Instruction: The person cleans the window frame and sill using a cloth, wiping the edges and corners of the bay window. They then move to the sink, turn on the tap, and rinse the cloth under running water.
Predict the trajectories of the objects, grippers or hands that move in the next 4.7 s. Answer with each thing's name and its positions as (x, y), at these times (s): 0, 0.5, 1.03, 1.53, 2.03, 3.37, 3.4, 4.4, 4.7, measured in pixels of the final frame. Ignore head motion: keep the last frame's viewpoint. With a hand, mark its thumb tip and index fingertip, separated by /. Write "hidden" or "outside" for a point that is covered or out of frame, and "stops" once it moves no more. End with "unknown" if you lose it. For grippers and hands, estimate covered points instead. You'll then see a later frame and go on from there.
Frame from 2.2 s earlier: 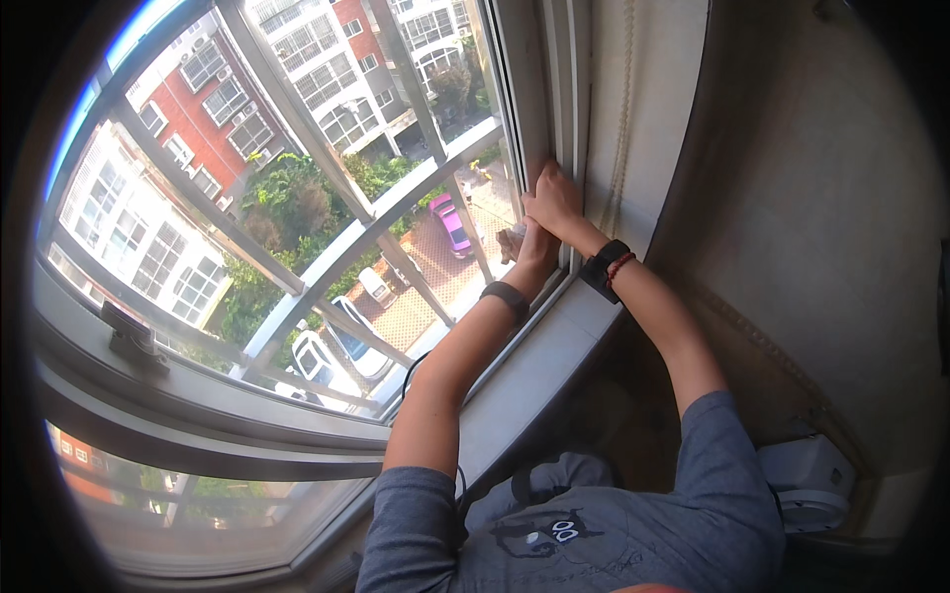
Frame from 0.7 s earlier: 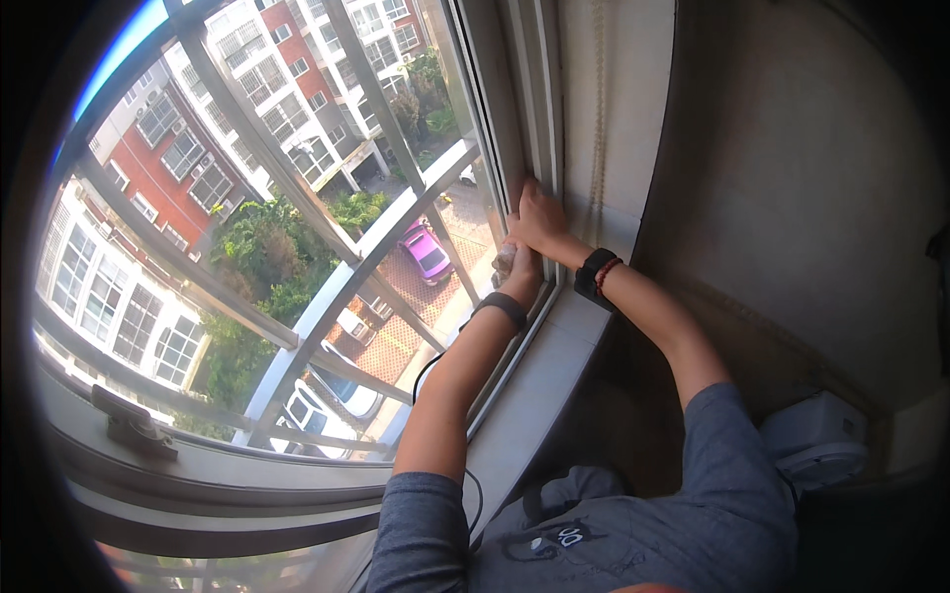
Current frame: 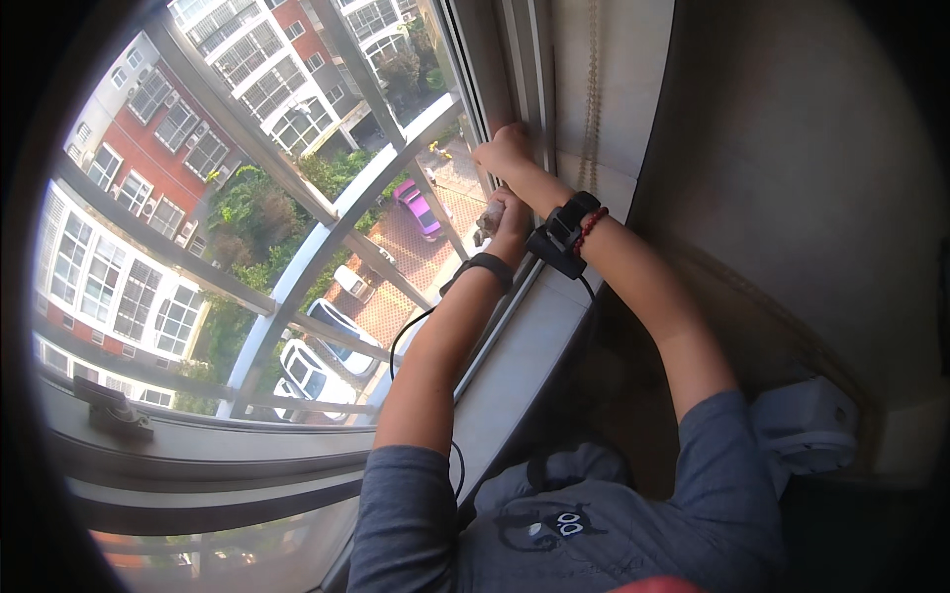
small grey-white cloth: (488, 219) (440, 222) (515, 215) (526, 213) (521, 214) (368, 349) (357, 345) (354, 361) (75, 302)
left hand: (496, 200)/(497, 196) (436, 209)/(438, 206) (511, 201)/(520, 184) (516, 200)/(523, 183) (512, 197)/(522, 171) (381, 343)/(313, 317) (372, 347)/(313, 320) (334, 375)/(348, 364) (158, 488)/(115, 527)
right hand: (475, 152)/(515, 130) (419, 154)/(444, 128) (518, 139)/(525, 119) (527, 137)/(526, 120) (524, 139)/(529, 125) (384, 347)/(375, 342) (378, 347)/(368, 341) (343, 349)/(320, 340) (86, 295)/(65, 248)

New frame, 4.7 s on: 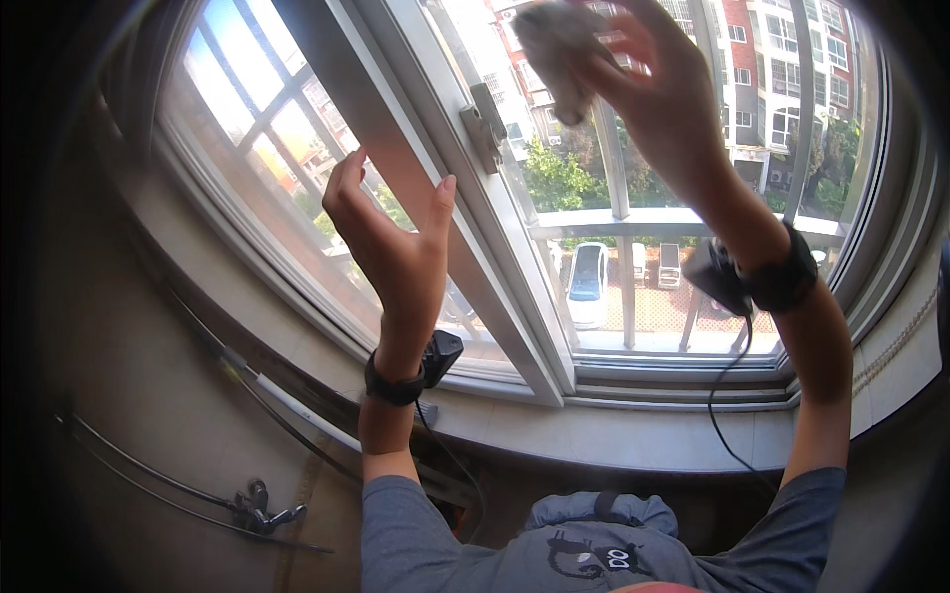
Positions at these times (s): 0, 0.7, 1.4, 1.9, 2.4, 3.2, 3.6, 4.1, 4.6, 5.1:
small grey-white cloth: (558, 52) (469, 107) (465, 106) (467, 51) (477, 93) (474, 75) (466, 76) (471, 88) (476, 101) (533, 172)
left hand: (448, 187)/(380, 155) (454, 169)/(373, 137) (485, 174)/(370, 141) (491, 171)/(371, 138) (492, 168)/(375, 142) (492, 167)/(373, 139) (493, 166)/(379, 137) (482, 170)/(379, 143) (489, 164)/(383, 146) (489, 163)/(382, 145)
right hand: (575, 61)/(577, 19) (470, 103)/(452, 103) (471, 91)/(462, 75) (487, 42)/(482, 58) (459, 87)/(463, 94) (466, 73)/(452, 77) (469, 75)/(464, 73) (471, 54)/(472, 56) (488, 89)/(473, 82) (524, 152)/(526, 146)

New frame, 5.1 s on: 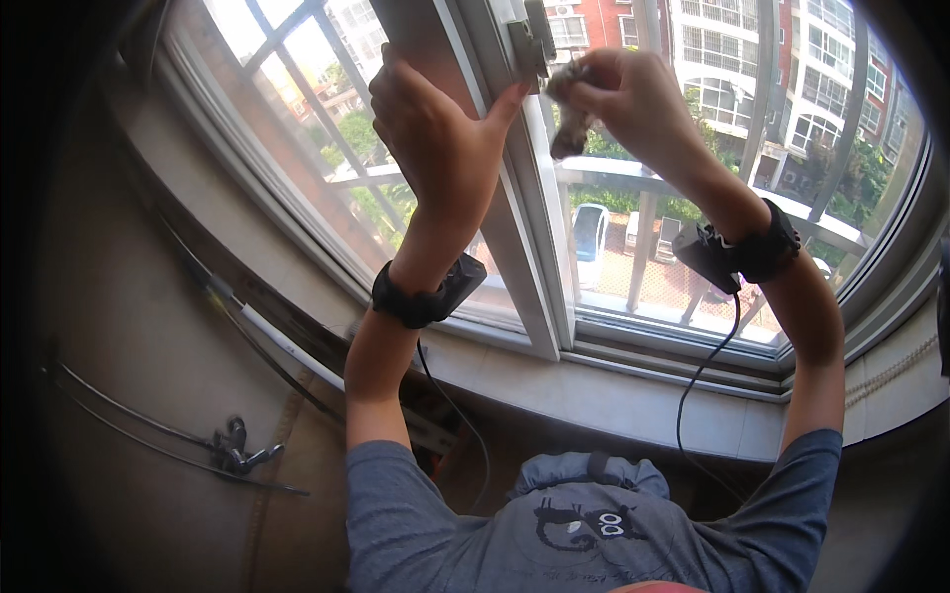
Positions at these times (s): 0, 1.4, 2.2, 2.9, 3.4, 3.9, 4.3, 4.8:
small grey-white cloth: (568, 107) (533, 48) (549, 95) (560, 132) (556, 135) (552, 137) (540, 99) (553, 221)
left hand: (522, 90)/(407, 54) (536, 85)/(535, 70) outside (513, 140)/(530, 116) (479, 18)/(499, 3) (535, 151)/(538, 151) (529, 113)/(549, 93) (535, 231)/(544, 220)
right hand: (563, 84)/(564, 80) (539, 90)/(542, 78) (507, 52)/(512, 42) (553, 164)/(546, 126) (515, 61)/(513, 37) (554, 176)/(550, 157) (551, 122)/(547, 110) (563, 230)/(553, 225)

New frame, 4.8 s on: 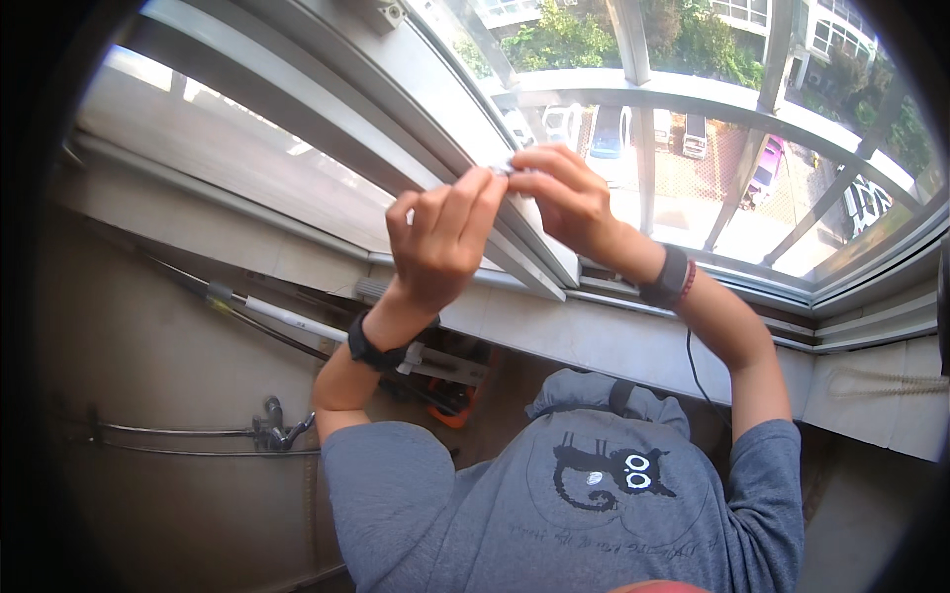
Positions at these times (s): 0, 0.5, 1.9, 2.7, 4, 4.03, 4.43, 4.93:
small grey-white cloth: (505, 169) (455, 98) (516, 173) (502, 153) (548, 222) (553, 230) (560, 279) (540, 262)
left hand: (482, 187)/(489, 172) (441, 130)/(446, 120) (488, 190)/(502, 183) (491, 177)/(504, 166) (543, 238)/(552, 232) (547, 252)/(553, 248) (556, 299)/(562, 297) (526, 275)/(537, 266)
right hand: (525, 173)/(506, 174) (500, 120)/(473, 120) (522, 198)/(514, 187) (511, 185)/(512, 165) (558, 234)/(556, 227) (559, 242)/(560, 236) (567, 289)/(566, 283) (548, 272)/(543, 262)

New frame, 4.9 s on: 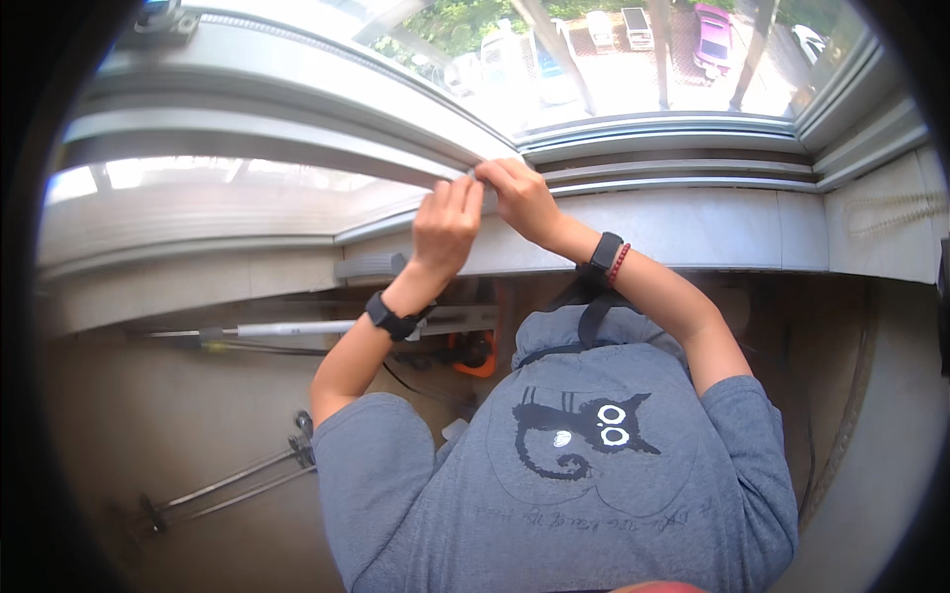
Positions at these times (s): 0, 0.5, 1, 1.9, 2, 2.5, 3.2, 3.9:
small grey-white cloth: (475, 173) (469, 168) (483, 180) (504, 199) (506, 194) (482, 187) (500, 197) (480, 236)
left hand: (465, 193)/(472, 179) (464, 193)/(470, 187) (463, 180)/(470, 173) (499, 215)/(505, 209) (501, 212)/(508, 205) (462, 208)/(473, 198) (497, 217)/(498, 207) (470, 249)/(469, 245)
right hand: (489, 182)/(478, 173) (488, 181)/(479, 172) (476, 177)/(469, 163) (513, 201)/(512, 189) (513, 198)/(512, 186) (498, 190)/(491, 179) (518, 205)/(504, 196) (505, 240)/(489, 236)

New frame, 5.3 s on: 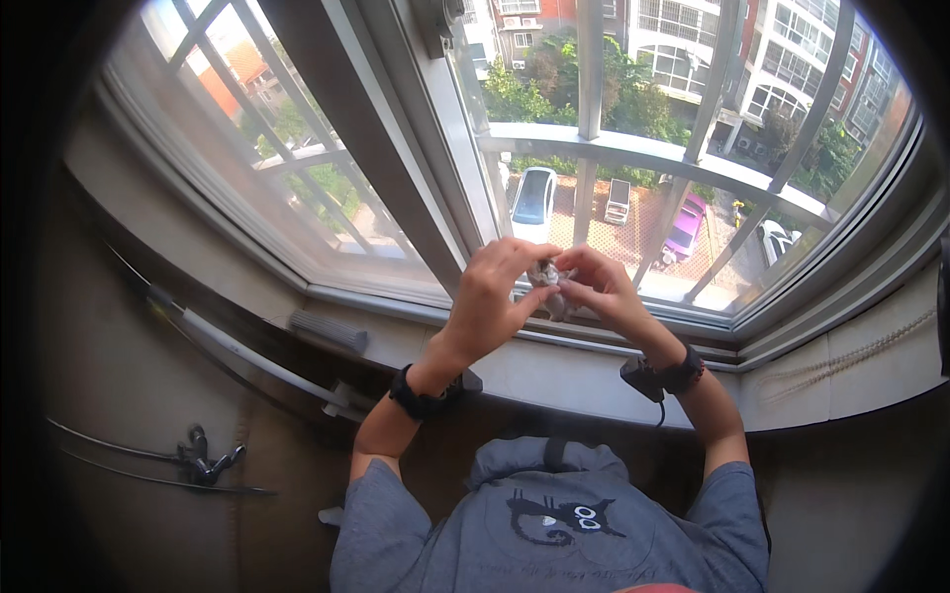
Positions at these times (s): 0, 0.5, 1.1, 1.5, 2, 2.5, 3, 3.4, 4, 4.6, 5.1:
small grey-white cloth: (551, 285) (586, 270) (577, 268) (610, 288) (599, 291) (580, 293) (608, 290) outside outside outside hidden
left hand: (546, 291)/(556, 252) (567, 274)/(549, 265) (560, 279)/(547, 268) (563, 312)/(577, 307) (589, 312)/(580, 270) (551, 258)/(579, 258) (575, 295)/(592, 253) outside outside outside unknown
right hand: (562, 283)/(553, 269) (615, 252)/(598, 248) (606, 270)/(613, 250) (623, 280)/(648, 274) (624, 270)/(629, 251) (589, 315)/(582, 280) (606, 283)/(598, 256) outside outside outside unknown

